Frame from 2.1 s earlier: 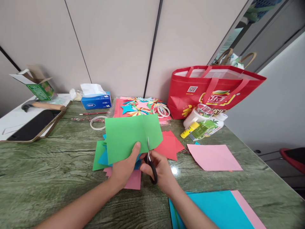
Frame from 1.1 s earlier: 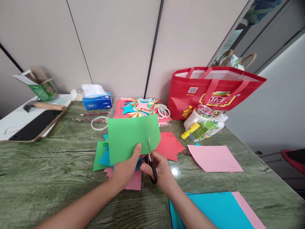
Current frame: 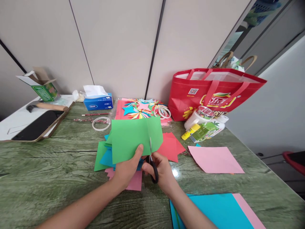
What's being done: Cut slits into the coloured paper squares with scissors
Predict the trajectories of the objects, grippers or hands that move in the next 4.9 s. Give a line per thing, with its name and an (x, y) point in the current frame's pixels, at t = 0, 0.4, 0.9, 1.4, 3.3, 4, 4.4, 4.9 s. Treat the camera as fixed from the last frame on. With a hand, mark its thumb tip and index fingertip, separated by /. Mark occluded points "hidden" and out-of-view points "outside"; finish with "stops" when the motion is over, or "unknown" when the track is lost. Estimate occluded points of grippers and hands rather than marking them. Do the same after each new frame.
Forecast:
black-handled scissors: (152, 163) (152, 163) (152, 162) (153, 162) (149, 177) (172, 151) (177, 148) (147, 170)
green paper sheet: (137, 138) (137, 139) (137, 139) (136, 138) (124, 154) (144, 131) (143, 134) (136, 126)
right hand: (141, 168)/(144, 163) (140, 168)/(144, 162) (141, 168)/(145, 162) (142, 163)/(145, 163) (138, 184)/(135, 171) (163, 145)/(164, 142) (170, 143)/(173, 141) (137, 180)/(135, 167)

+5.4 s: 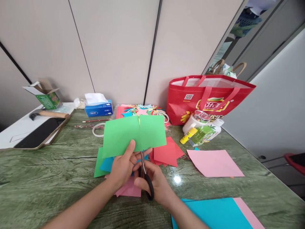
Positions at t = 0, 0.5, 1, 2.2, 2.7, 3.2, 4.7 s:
black-handled scissors: (145, 174) (147, 173) (148, 173) (147, 172) (148, 171) (148, 171) (150, 170)
green paper sheet: (135, 134) (135, 138) (136, 139) (135, 141) (135, 141) (135, 142) (139, 145)
left hand: (137, 140)/(144, 141) (140, 146)/(146, 149) (139, 147)/(145, 151) (138, 150)/(143, 152) unknown
right hand: (135, 184)/(135, 174) (137, 180)/(136, 171) (138, 178)/(137, 171) (137, 178)/(137, 171) (137, 176)/(138, 172) (138, 178)/(137, 165) (139, 173)/(141, 162)

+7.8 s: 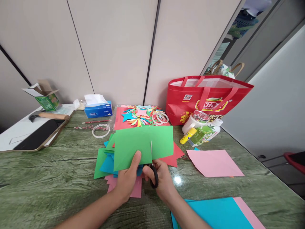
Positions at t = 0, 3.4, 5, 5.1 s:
black-handled scissors: (153, 167) (124, 150) (158, 169) (156, 170)
green paper sheet: (143, 146) (117, 141) stops
red paper sheet: hidden (113, 143) (132, 165) (132, 166)
left hand: (138, 152)/(139, 152) (53, 127)/(39, 125) unknown
right hand: (142, 169)/(143, 168) (122, 150)/(115, 148) (146, 164)/(150, 153) (146, 164)/(151, 149)

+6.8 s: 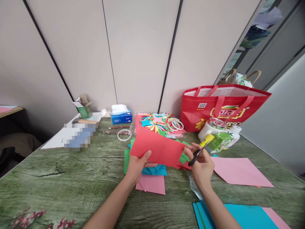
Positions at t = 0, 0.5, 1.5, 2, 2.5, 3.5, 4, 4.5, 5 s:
black-handled scissors: (197, 155) (167, 167) (164, 162) (166, 161) (168, 159) (167, 158) (167, 158) (167, 157) (165, 160)
red paper sheet: (156, 149) (147, 131) (152, 133) (152, 133) stops
left hand: (151, 151)/(148, 144) (153, 137)/(147, 129) (155, 139)/(156, 137) (157, 138)/(157, 137) (155, 139)/(155, 141) (155, 139)/(155, 139) (156, 139)/(155, 140) (155, 139)/(154, 140) (157, 139)/(153, 138)
right hand: (188, 150)/(192, 144) (157, 167)/(158, 161) (158, 164)/(157, 156) (158, 165)/(158, 156) (160, 159)/(159, 153) (160, 161)/(158, 152) (160, 160)/(159, 153) (161, 160)/(161, 155) (158, 163)/(158, 156)

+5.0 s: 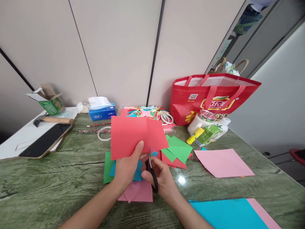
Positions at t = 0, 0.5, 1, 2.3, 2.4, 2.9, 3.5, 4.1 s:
red paper sheet: (138, 136) (138, 138) (137, 139) (138, 140) (138, 140) (137, 140) (140, 142) (140, 143)
left hand: (141, 142)/(137, 140) (140, 144)/(135, 144) (140, 144)/(135, 143) (140, 144)/(138, 146) stops
right hand: (141, 176)/(142, 164) (142, 180)/(141, 162) (142, 179)/(141, 162) (142, 179)/(144, 166) (142, 178)/(144, 167) (141, 178)/(145, 168) (141, 177)/(147, 169) (141, 176)/(144, 167)

